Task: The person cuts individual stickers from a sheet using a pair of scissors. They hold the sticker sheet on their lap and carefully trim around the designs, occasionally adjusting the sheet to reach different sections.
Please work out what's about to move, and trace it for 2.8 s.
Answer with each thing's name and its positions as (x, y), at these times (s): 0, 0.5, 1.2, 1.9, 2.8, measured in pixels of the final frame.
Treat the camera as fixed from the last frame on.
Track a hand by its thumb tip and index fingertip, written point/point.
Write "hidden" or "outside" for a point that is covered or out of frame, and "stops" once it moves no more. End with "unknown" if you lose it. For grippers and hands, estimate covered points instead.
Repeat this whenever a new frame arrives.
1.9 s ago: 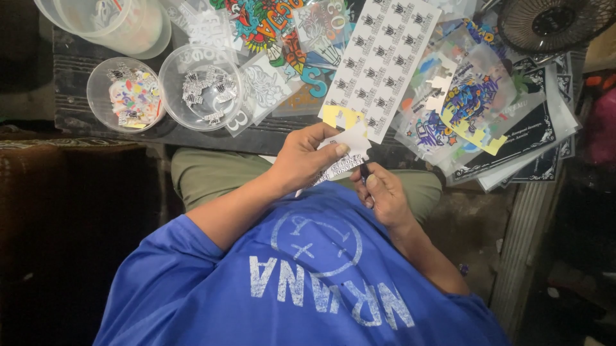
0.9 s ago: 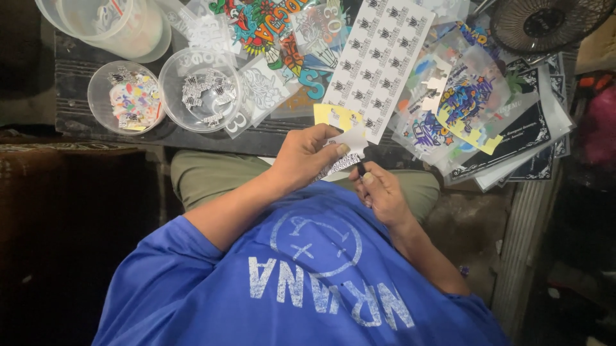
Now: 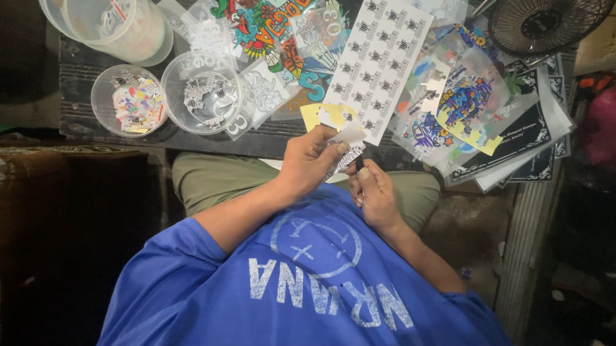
black-handled scissors: (359, 165) (358, 164) (360, 162) (359, 164) (389, 154)
left hand: (340, 147)/(342, 141) (342, 146)/(343, 140) (342, 143)/(343, 139) (340, 143)/(340, 140) (341, 143)/(326, 148)
right hand: (362, 167)/(347, 172) (361, 166)/(346, 170) (361, 164)/(349, 170) (360, 164)/(347, 169) (378, 156)/(374, 150)

